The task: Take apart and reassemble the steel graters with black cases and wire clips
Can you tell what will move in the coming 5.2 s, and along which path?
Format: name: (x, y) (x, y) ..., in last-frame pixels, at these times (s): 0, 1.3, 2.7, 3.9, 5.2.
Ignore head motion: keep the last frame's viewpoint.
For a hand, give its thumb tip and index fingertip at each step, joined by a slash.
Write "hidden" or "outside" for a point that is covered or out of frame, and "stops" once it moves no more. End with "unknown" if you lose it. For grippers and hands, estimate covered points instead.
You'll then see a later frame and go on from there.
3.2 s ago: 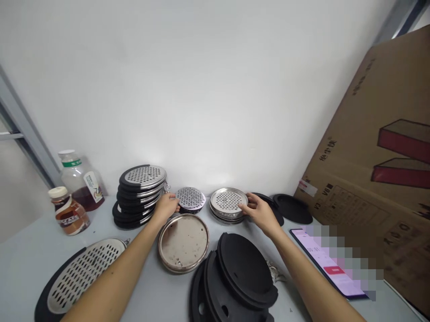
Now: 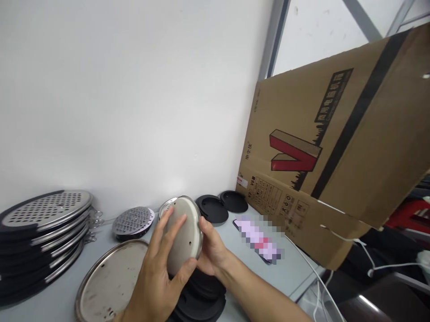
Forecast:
perforated steel grater lid: (198, 238) (198, 218) (192, 255) hidden (178, 212)
cream metal base dish: (182, 236) (169, 239) (174, 249) (109, 289) (114, 281)
perforated steel insert disc: hidden hidden hidden (120, 279) (124, 271)
left hand: (188, 252)/(184, 217) (150, 234)/(154, 210) (174, 270)/(177, 220) (108, 277)/(110, 246) (126, 286)/(132, 249)
right hand: (201, 216)/(174, 216) (203, 224)/(180, 220) (193, 230)/(168, 238) unknown

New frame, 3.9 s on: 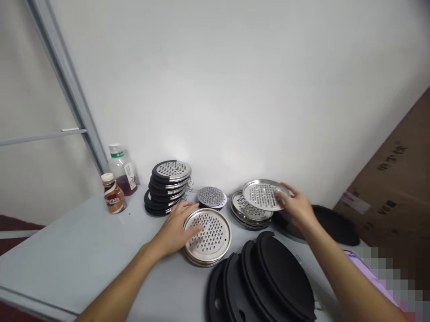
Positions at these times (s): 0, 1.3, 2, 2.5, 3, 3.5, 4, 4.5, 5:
perforated steel insert disc: (207, 233) (210, 230) (215, 192) (211, 193) stops
black round case: (163, 173) (163, 173) (163, 173) (163, 172) (161, 157) (260, 204) (205, 213) (294, 269) (335, 297)
perforated steel grater lid: (173, 169) (173, 169) (173, 169) (174, 170) (174, 158) (286, 211) (348, 243) (335, 237) (329, 225)
blue patterned base dish with pale gold inside: hidden hidden hidden hidden hidden hidden (360, 217) (346, 216) (338, 211)
left hand: (202, 228)/(202, 207) (212, 241)/(219, 217) (222, 196)/(221, 188) (163, 160)/(159, 158) (160, 146)/(157, 142) (264, 187)/(257, 180) (200, 201)/(197, 188) (267, 236)/(282, 218) (343, 236)/(341, 211)

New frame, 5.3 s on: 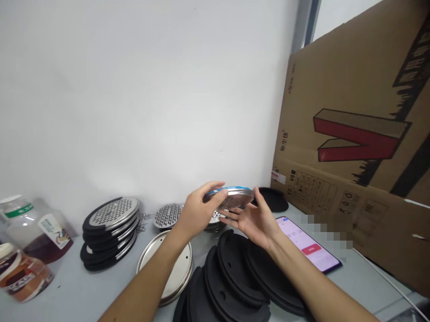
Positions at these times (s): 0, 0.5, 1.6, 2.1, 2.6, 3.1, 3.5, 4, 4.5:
black round case: (277, 279) (277, 279) (277, 279) (277, 279) (277, 279) (272, 274) (277, 269) (284, 254) (189, 235)
perforated steel grater lid: (232, 200) (257, 202) hidden (221, 202) (201, 206) stops
blue patterned base dish with pale gold inside: (230, 191) (239, 213) (188, 224) (141, 267) (147, 271) (151, 272) stops
perforated steel insert disc: hidden hidden (204, 217) (158, 259) (165, 263) (160, 248) (171, 213) stops
left hand: (229, 194)/(231, 189) (260, 240)/(248, 205) (180, 196)/(208, 200) (150, 243)/(155, 225) (169, 287)/(170, 242) (165, 258)/(166, 231) (179, 215)/(173, 205) (171, 212)/(169, 201) (198, 222)/(199, 198)
right hand: (255, 186)/(235, 193) (263, 193)/(240, 187) unknown

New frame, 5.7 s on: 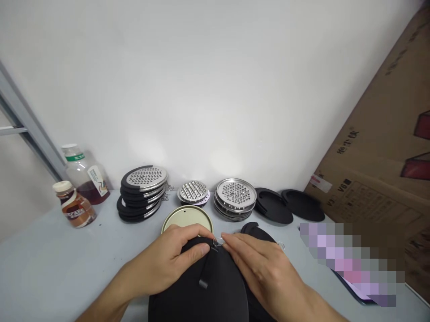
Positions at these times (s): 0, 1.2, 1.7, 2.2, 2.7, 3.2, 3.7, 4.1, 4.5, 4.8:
black round case: (255, 234) (255, 234) (255, 234) (255, 234) (282, 262) (267, 236) (213, 241) (195, 280) (199, 294) (196, 295)
black round case: (200, 286) (217, 219) (306, 201) (303, 195) (304, 203) stops
wire clip: (218, 242) (346, 173) (394, 176) (346, 174) (277, 216) hidden hidden hidden hidden hidden
wire clip: (281, 246) (281, 246) (281, 246) (281, 246) (281, 246) (263, 234) (248, 223) (225, 249) (220, 248) (218, 252)
left hand: (210, 246)/(221, 241) (224, 194)/(213, 194) (315, 219)/(314, 222) (323, 215)/(320, 206) (258, 265)/(268, 253) (248, 236)/(268, 230) (206, 220)/(208, 200) (209, 272)/(214, 245) (221, 271)/(214, 257) (216, 279)/(211, 261)
right hand: (233, 253)/(216, 235) (352, 177)/(337, 182) (408, 183)/(380, 182) (355, 179)/(337, 185) (278, 211)/(277, 219) (272, 227)/(276, 234) (249, 228)/(234, 214) (230, 255)/(216, 241) (233, 256)/(216, 240) (236, 267)/(219, 244)

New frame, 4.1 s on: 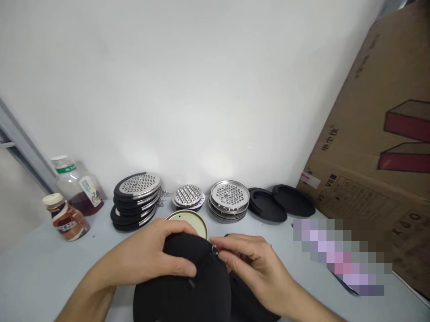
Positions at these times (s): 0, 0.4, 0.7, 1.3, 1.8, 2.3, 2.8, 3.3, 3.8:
black round case: (183, 282) (188, 296) (184, 298) (193, 299) (196, 305) (200, 293) (209, 280) (296, 195) (300, 196)
wire clip: (215, 250) (210, 250) (207, 253) (207, 250) (205, 255) (206, 242) (244, 222) hidden hidden
left hand: (200, 274)/(205, 247) (212, 272)/(206, 260) (207, 281)/(203, 263) (212, 276)/(200, 266) (211, 287)/(204, 273) (209, 264)/(196, 259) (202, 246)/(186, 249) (294, 199)/(300, 195) (294, 205)/(298, 197)
right hand: (221, 256)/(207, 243) (224, 257)/(207, 242) (226, 267)/(207, 245) (226, 263)/(215, 245) (220, 260)/(210, 251) (219, 244)/(209, 242) (248, 218)/(241, 223) (286, 243)/(287, 261) (302, 241)/(291, 236)

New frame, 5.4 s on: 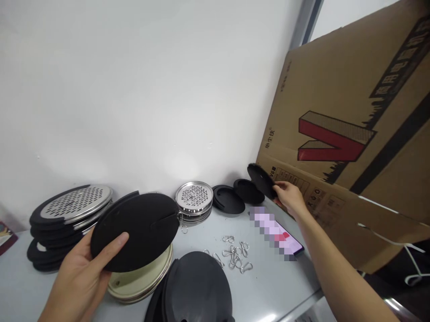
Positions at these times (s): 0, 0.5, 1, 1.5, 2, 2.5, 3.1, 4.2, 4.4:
black round case: (262, 181) (274, 195) (252, 193) (245, 189) (243, 196) stops
black round case: (136, 232) (138, 238) (139, 241) (156, 251) (158, 284) outside outside outside outside
wire clip: (181, 223) (183, 229) (185, 233) (200, 241) (197, 235) (172, 261) (167, 289) (163, 284) (161, 277)
left hand: (133, 227)/(125, 210) (133, 240)/(124, 217) (135, 241)/(123, 218) (141, 244)/(142, 221) (134, 254)/(148, 226) (173, 299)/(180, 271) outside/(166, 315) outside/(162, 313) (169, 321)/(160, 302)
right hand: (274, 186)/(272, 185) (283, 197)/(286, 198) (252, 200)/(256, 203) (245, 197)/(247, 192) (186, 252)/(176, 232) (180, 260)/(168, 258) (182, 282)/(159, 284) (178, 285)/(166, 285) (179, 273)/(165, 280)

